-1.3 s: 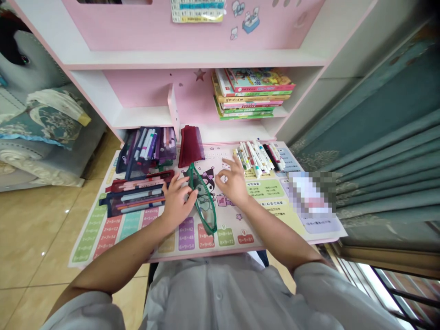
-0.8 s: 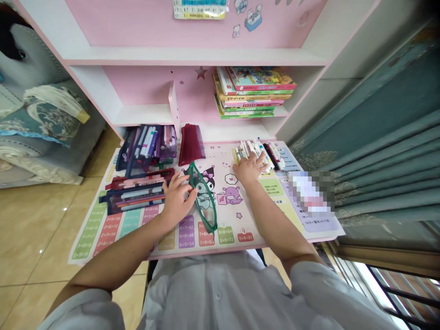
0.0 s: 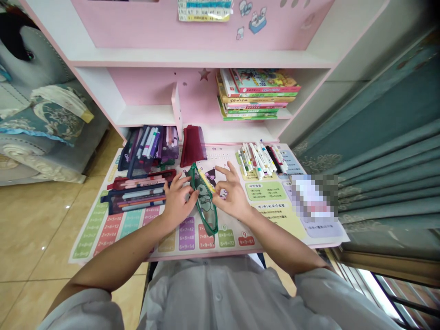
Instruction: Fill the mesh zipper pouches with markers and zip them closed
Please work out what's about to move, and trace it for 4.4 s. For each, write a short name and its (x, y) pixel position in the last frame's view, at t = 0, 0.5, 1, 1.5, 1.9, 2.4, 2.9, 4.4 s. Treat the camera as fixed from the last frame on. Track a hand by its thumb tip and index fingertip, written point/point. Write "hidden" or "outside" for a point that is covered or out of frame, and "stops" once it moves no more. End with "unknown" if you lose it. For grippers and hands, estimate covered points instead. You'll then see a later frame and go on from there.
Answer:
yellow marker: (206, 181) (203, 196) (204, 211) stops
white marker with gray band: hidden hidden hidden hidden hidden (201, 187) (203, 197) (203, 206)
right hand: (215, 196)/(218, 199) (208, 208)/(212, 211) (217, 181)/(218, 183) (240, 169)/(242, 169) (234, 169)/(236, 174) (210, 202)/(213, 206) (207, 209)/(212, 212) (246, 170)/(251, 166)

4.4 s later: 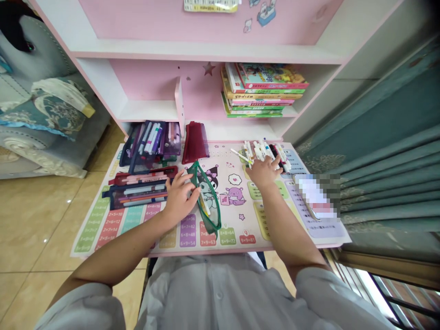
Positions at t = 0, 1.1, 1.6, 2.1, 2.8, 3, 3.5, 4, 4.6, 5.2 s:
white marker with lime band: (240, 156) (237, 157) (228, 160) (203, 188) (203, 203) stops
gray-green marker: hidden hidden hidden hidden hidden hidden hidden hidden (228, 159) (204, 187)
right hand: (248, 169)/(254, 165) (242, 164)/(242, 168) (231, 172)/(232, 179) (207, 198)/(211, 205) (215, 177)/(218, 182) (235, 162)/(238, 162) (242, 161)/(246, 160) (244, 163)/(246, 162) (231, 169)/(233, 174) (207, 198)/(211, 202)

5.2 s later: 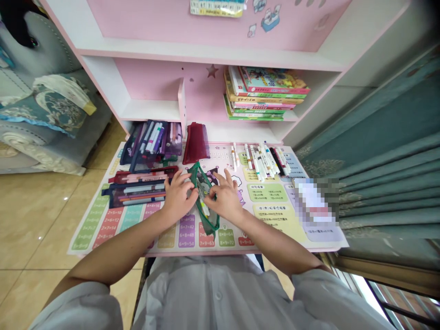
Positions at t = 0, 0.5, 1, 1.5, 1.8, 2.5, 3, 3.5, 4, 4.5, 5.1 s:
gray-green marker: (205, 188) (205, 193) (207, 197) (207, 197) (207, 197) (207, 197) (207, 197) hidden hidden hidden hidden
white marker with brown band: hidden hidden hidden hidden hidden hidden (229, 158) (208, 187) (203, 192) (202, 194) (203, 196)
right hand: (207, 198)/(211, 203) (200, 199)/(208, 204) (240, 165)/(246, 162) (245, 165)/(253, 161) (249, 166)/(254, 163) (248, 166)/(249, 165) (234, 176)/(237, 181) (217, 202)/(222, 206) (207, 203)/(213, 207) (203, 197)/(210, 204) (232, 158)/(237, 157)

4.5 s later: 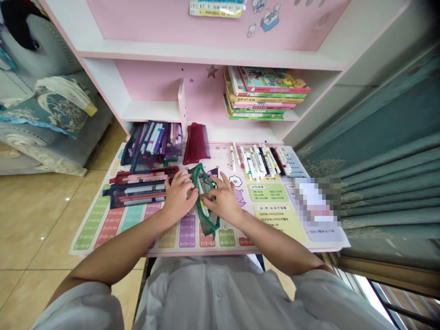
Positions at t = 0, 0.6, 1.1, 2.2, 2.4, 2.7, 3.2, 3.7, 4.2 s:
white marker with orange band: (232, 159) (232, 159) (233, 158) (205, 186) (204, 189) (204, 191) (208, 194) stops
right hand: (203, 197)/(210, 205) (233, 158)/(237, 157) (233, 162)/(237, 160) (206, 195)/(207, 193) (204, 194)/(206, 193) (204, 193)/(207, 195) (237, 158)/(238, 152) (238, 159)/(240, 154) (234, 161)/(234, 158)

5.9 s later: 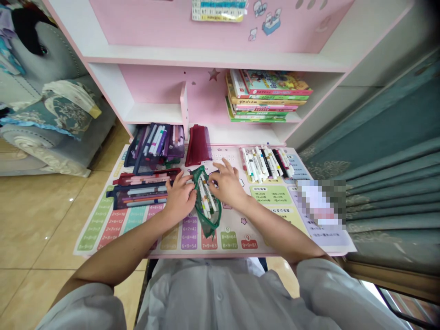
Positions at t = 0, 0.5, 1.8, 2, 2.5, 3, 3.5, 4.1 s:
green mesh zipper pouch: (207, 201) (207, 202) (217, 190) stops
left hand: (192, 190)/(195, 194) (192, 191)/(197, 193) (191, 187)/(193, 190) (200, 188)/(199, 186) (237, 184)/(234, 189) (241, 186)/(239, 190) (238, 183)/(238, 190) (236, 186)/(235, 190)
right hand: (212, 183)/(209, 182) (214, 171)/(205, 173) (240, 190)/(240, 190) stops

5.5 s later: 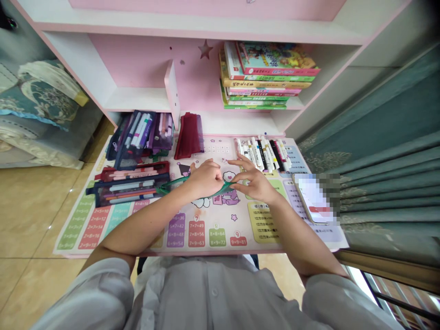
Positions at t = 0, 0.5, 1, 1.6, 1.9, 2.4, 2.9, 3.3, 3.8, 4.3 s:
left hand: (219, 182)/(218, 188) (216, 182)/(216, 188) (213, 182)/(215, 188) (210, 182)/(211, 189) (207, 182)/(207, 189) (205, 182)/(204, 189) (201, 183)/(201, 189) (200, 183)/(198, 190) (196, 184)/(196, 191) (194, 184)/(193, 190)

